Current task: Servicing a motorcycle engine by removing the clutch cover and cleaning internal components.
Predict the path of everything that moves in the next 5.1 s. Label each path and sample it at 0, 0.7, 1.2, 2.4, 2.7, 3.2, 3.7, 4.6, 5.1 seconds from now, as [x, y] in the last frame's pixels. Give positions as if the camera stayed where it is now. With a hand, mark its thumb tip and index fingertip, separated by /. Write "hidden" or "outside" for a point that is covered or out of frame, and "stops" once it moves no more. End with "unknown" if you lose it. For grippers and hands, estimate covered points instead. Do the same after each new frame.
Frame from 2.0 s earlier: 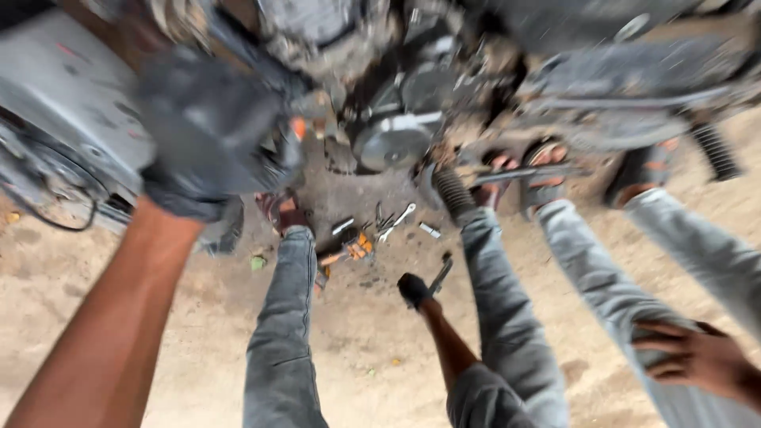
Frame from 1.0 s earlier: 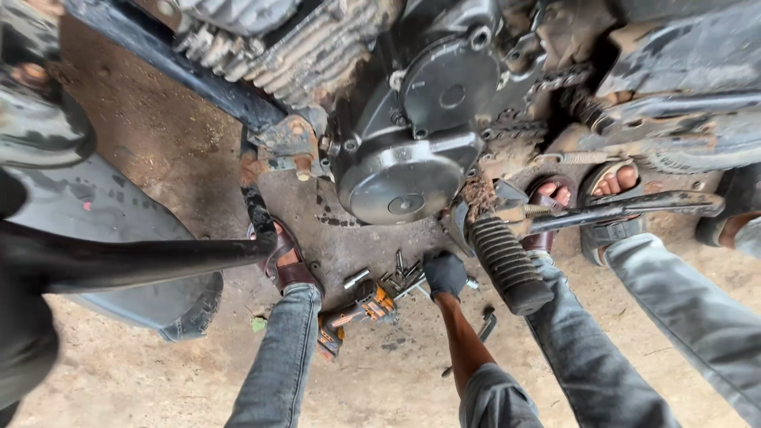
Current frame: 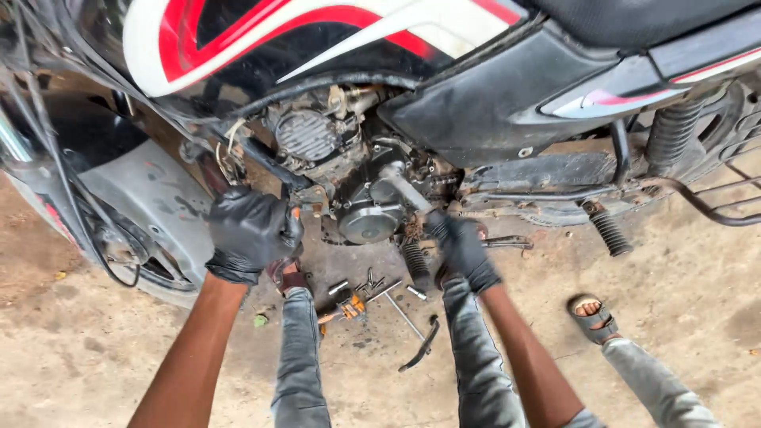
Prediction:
silver combination spanner: [408, 193] [376, 146] [366, 161] [358, 163] [364, 156] [384, 167] [395, 170] [393, 260] [482, 286]
small round black engine cover: [386, 190] [386, 190] [386, 190] [386, 190] [386, 190] [397, 179] [403, 174] [403, 179] [413, 211]
left hand: [300, 222]/[281, 202] [290, 204]/[283, 210] [301, 197]/[293, 195] [304, 192]/[299, 185] [309, 179]/[304, 176] [391, 159]/[377, 145] [379, 156]/[389, 135] [391, 248]/[366, 226] [428, 221]/[396, 188]
right hand: [436, 220]/[429, 217] [412, 176]/[432, 190] [407, 171]/[429, 189] [407, 162]/[428, 179] [414, 154]/[447, 171] [411, 160]/[430, 166] [411, 155]/[432, 168] [433, 262]/[443, 269] [496, 305]/[486, 328]

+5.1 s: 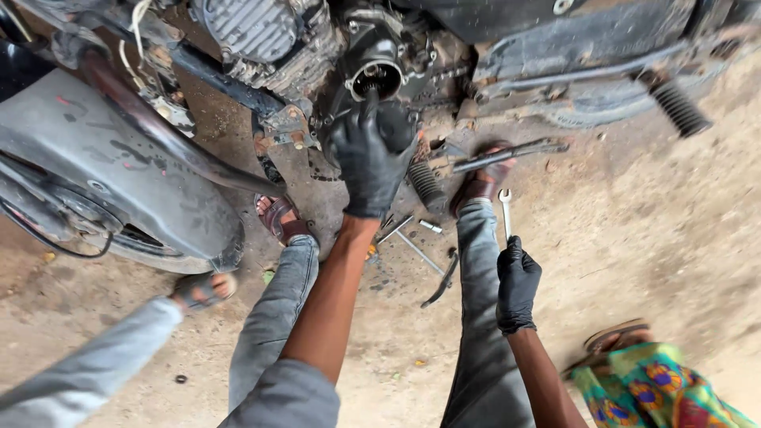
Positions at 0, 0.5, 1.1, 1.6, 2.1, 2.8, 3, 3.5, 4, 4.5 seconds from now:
silver combination spanner: [507, 218] [432, 239] [420, 230] [420, 230] [420, 230] hidden hidden hidden hidden hidden
T-handle socket wrench: [415, 248] [415, 248] [392, 252] [384, 269] outside [388, 299] [387, 291] [405, 274] [397, 274] [396, 261]
small round black engine cover: [395, 124] [350, 230] [364, 233] [359, 238] stops
left hand: [421, 141]/[373, 101] [360, 227]/[338, 228] [368, 236]/[339, 220] [364, 231]/[344, 229] [347, 210]/[363, 203] [404, 154]/[409, 156] [408, 151]/[411, 148] [409, 135]/[414, 143] [395, 124]/[405, 140] [396, 123]/[396, 145]
right hand: [513, 237]/[502, 264] [445, 251]/[447, 261] [400, 266]/[406, 258] [402, 263]/[395, 265] [407, 315]/[396, 298] [437, 243]/[429, 234] [443, 240]/[442, 246] [487, 242]/[423, 218] [467, 259]/[441, 233] [437, 235]/[421, 233]

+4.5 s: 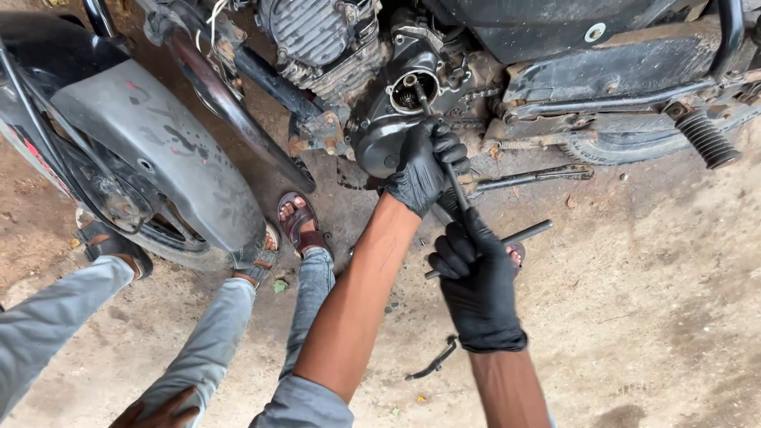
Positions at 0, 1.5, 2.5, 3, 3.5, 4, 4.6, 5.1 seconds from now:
T-handle socket wrench: [449, 170] [455, 146] [454, 161] [450, 160] [447, 160] [446, 166] [445, 170] [451, 168]
left hand: [437, 114]/[435, 133] [434, 214]/[455, 215] [453, 122]/[452, 137] [439, 126]/[452, 133] [440, 124]/[453, 129] [440, 128]/[451, 135] [443, 132]/[447, 137] [440, 140]/[453, 139]
right hand: [474, 212]/[457, 208] [495, 180]/[467, 183] [465, 177]/[442, 178] [459, 174]/[434, 183] [461, 187]/[438, 191] [456, 191]/[441, 199] [450, 183]/[439, 197] [464, 181]/[443, 194]

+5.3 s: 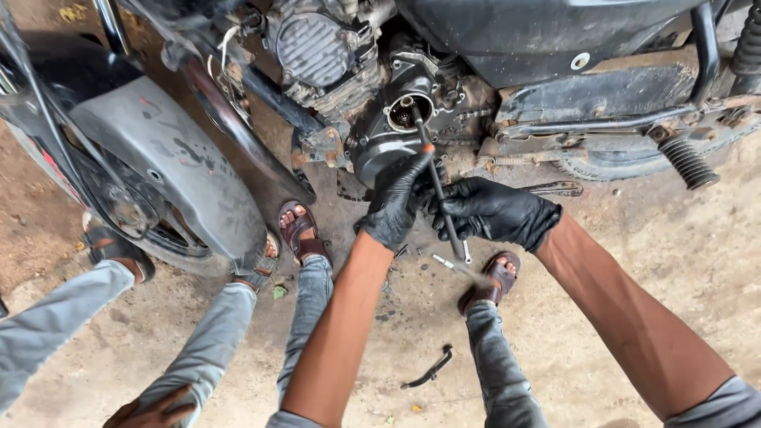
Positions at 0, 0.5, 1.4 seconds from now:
left hand: [427, 154]/[434, 158] [436, 153]/[442, 151] [416, 139]/[429, 147]

